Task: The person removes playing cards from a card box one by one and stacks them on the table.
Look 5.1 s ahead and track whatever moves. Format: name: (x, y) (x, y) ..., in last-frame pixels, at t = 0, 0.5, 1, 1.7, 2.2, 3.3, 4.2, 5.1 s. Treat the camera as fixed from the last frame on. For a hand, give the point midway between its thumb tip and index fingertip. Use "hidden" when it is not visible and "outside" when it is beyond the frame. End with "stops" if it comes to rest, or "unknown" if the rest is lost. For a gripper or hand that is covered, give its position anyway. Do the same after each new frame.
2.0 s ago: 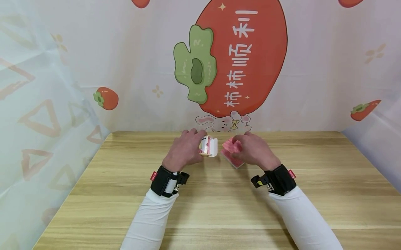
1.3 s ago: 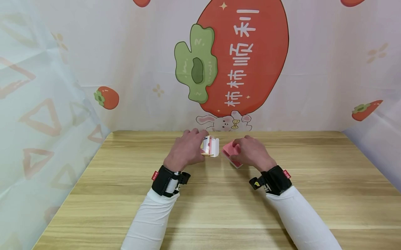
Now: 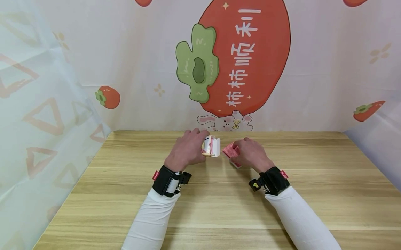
red-backed playing card: (232, 151) (232, 152) (232, 152) (232, 152) (232, 152) (238, 160) stops
right hand: (229, 156) (229, 156) (229, 157) (229, 157) (229, 157) (220, 145) (218, 151) (226, 147)

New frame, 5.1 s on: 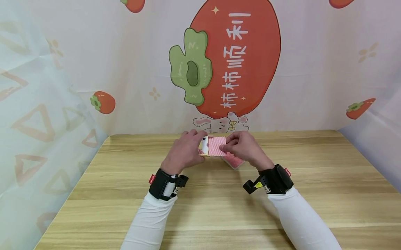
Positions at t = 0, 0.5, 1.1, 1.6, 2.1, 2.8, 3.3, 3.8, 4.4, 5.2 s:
red-backed playing card: (217, 146) (217, 148) (220, 150) (220, 150) (219, 150) (226, 145) (228, 145) (228, 146) (228, 148) (227, 150)
right hand: (221, 148) (220, 144) (212, 155) (212, 155) (214, 155) (222, 150) (226, 149) (225, 149) (225, 152) (226, 156)

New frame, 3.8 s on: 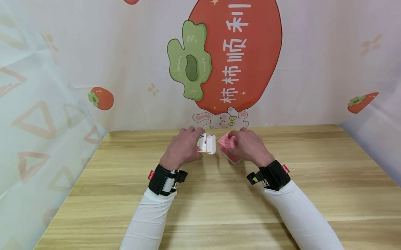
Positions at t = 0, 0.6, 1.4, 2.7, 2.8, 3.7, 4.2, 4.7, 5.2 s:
red-backed playing card: (228, 142) (228, 144) (227, 146) (226, 148) (226, 148) (226, 148) (226, 147) (226, 148) (232, 158)
right hand: (225, 145) (226, 148) (226, 152) (225, 153) (226, 153) (225, 154) (225, 154) (225, 151) (221, 141)

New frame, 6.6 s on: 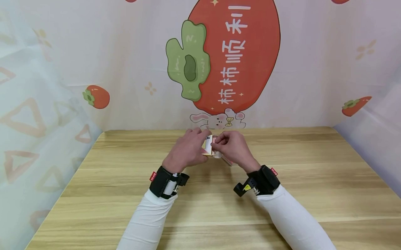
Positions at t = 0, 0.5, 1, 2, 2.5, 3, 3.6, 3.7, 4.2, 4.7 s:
red-backed playing card: (214, 144) (215, 145) (214, 144) (218, 147) (219, 148) (219, 148) (222, 146) (223, 145) (228, 139) (229, 139)
left hand: (206, 147) (204, 146) (200, 145) (201, 149) (203, 150) (201, 150) (196, 148) stops
right hand: (211, 146) (212, 145) (216, 143) (213, 149) (211, 152) (214, 151) (220, 149) (221, 148) (228, 142) (228, 142)

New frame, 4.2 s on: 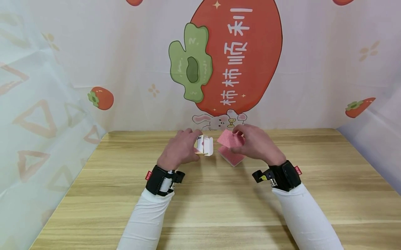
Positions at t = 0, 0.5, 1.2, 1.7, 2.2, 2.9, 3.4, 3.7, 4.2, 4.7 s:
red-backed playing card: (230, 140) (231, 140) (230, 144) (228, 147) (227, 148) stops
right hand: (229, 143) (230, 143) (229, 148) (227, 151) (227, 153) stops

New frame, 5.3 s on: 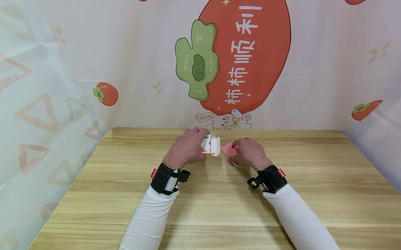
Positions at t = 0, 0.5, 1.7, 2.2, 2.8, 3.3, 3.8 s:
red-backed playing card: (231, 149) (231, 149) (232, 151) (234, 159) stops
right hand: (228, 154) (228, 155) (229, 149) (222, 143) (214, 147) stops

